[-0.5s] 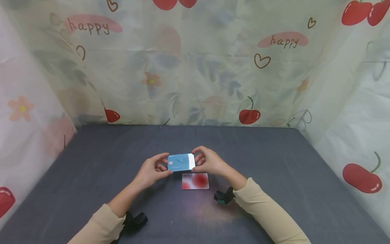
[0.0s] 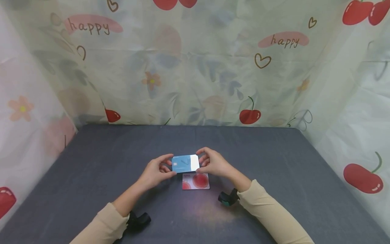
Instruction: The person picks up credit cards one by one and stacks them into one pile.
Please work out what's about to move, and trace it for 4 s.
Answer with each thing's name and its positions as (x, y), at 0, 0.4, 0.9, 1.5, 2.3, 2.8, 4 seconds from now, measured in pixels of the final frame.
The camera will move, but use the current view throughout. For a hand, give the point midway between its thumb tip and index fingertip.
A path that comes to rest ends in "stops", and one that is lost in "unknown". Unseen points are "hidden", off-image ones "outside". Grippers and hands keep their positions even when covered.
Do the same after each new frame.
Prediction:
blue VIP credit card: (185, 163) (188, 165) (190, 167) (192, 170) (194, 175) (195, 177) (196, 181)
left hand: (175, 162) (177, 164) (179, 165) (181, 168) (184, 173) (185, 175) (185, 179)
right hand: (197, 162) (199, 163) (201, 165) (203, 168) (206, 173) (206, 175) (206, 178)

